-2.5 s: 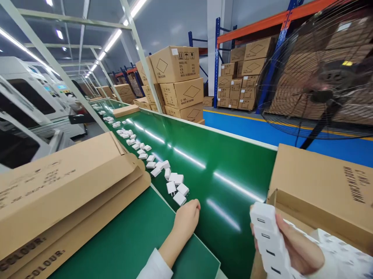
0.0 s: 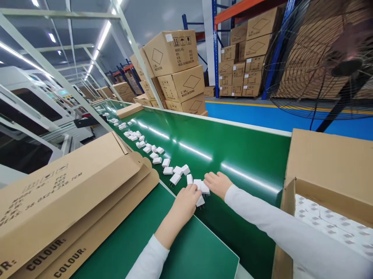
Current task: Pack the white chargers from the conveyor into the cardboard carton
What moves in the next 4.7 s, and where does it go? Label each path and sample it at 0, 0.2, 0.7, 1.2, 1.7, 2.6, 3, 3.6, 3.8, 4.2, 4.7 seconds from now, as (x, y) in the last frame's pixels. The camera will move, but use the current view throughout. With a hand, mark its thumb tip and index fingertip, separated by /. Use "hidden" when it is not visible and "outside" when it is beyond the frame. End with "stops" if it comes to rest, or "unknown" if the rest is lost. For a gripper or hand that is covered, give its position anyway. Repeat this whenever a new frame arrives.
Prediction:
stack of white chargers: (205, 188) (205, 189) (226, 192) (244, 206) (236, 211) outside outside outside outside outside outside
pair of white chargers: hidden hidden hidden (210, 193) (210, 193) (225, 199) (229, 200) outside outside outside outside
left hand: (190, 201)/(200, 197) (192, 204)/(201, 197) (212, 206)/(215, 210) (239, 217)/(236, 204) (229, 221)/(232, 208) (222, 199)/(218, 197) (233, 202)/(219, 196) outside/(333, 255) outside outside (369, 216)/(371, 205)
right hand: (208, 188)/(207, 184) (205, 193)/(203, 189) (222, 195)/(222, 189) (243, 211)/(242, 199) (237, 222)/(234, 205) outside outside outside outside outside outside

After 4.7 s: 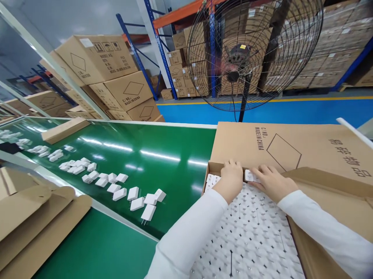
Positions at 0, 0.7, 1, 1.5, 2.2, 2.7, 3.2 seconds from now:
stack of white chargers: hidden (152, 201) (160, 205) (156, 204) (167, 196) (167, 204) (186, 207)
left hand: (236, 176)/(238, 168) (181, 175)/(189, 169) (160, 221)/(154, 214) (141, 217)/(148, 208) (159, 201)/(163, 195) (164, 214)/(166, 210) (164, 209)/(170, 204)
right hand: (250, 180)/(253, 174) (257, 172)/(257, 161) (176, 200)/(168, 188) (164, 196)/(168, 190) (172, 201)/(173, 193) (171, 212)/(167, 195) (188, 186)/(184, 198)

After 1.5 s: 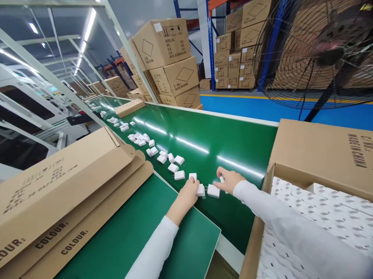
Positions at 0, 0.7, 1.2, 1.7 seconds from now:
stack of white chargers: (211, 188) (224, 185) (221, 192) (276, 207)
left hand: (193, 194)/(198, 188) (213, 186)/(215, 182) (216, 200)/(217, 197) (216, 195)/(222, 193)
right hand: (216, 183)/(219, 178) (225, 191)/(224, 183) (223, 201)/(217, 183) (274, 183)/(254, 193)

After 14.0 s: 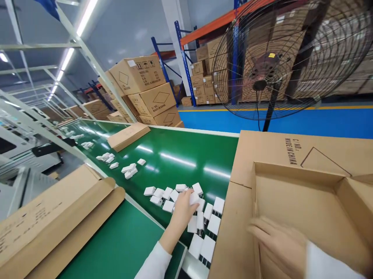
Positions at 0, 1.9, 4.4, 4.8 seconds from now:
pair of white chargers: (194, 199) (231, 277) hidden hidden
left hand: (194, 204)/(194, 194) (224, 264)/(229, 256) (205, 267)/(209, 246) (205, 262)/(205, 246)
right hand: (266, 237)/(249, 232) (287, 270)/outside (221, 207)/(212, 199) (221, 213)/(212, 207)

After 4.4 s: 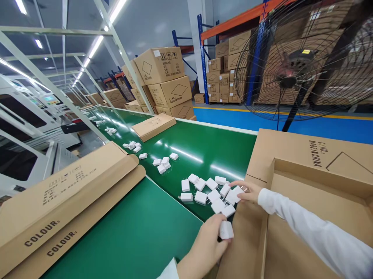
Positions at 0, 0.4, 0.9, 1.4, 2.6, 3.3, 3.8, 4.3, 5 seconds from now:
pair of white chargers: (226, 229) (223, 228) (221, 226) outside outside hidden hidden hidden hidden
pair of white chargers: (235, 194) (233, 194) (230, 195) outside outside hidden hidden hidden hidden
white charger: hidden hidden hidden hidden (232, 215) (218, 207) (240, 215) (255, 237) outside
white charger: hidden hidden hidden hidden (242, 182) (238, 180) (254, 206) (283, 249) outside
left hand: (223, 240)/(228, 224) (222, 237)/(221, 225) (215, 232)/(220, 226) outside/(299, 277) outside (231, 221)/(229, 215) (229, 216)/(235, 204) (240, 235)/(248, 220) (273, 274)/(266, 274)
right hand: (238, 193)/(230, 186) (237, 200)/(228, 194) (229, 195)/(228, 189) outside outside (242, 184)/(240, 178) (257, 203)/(246, 197) (284, 244)/(267, 230) (273, 256)/outside

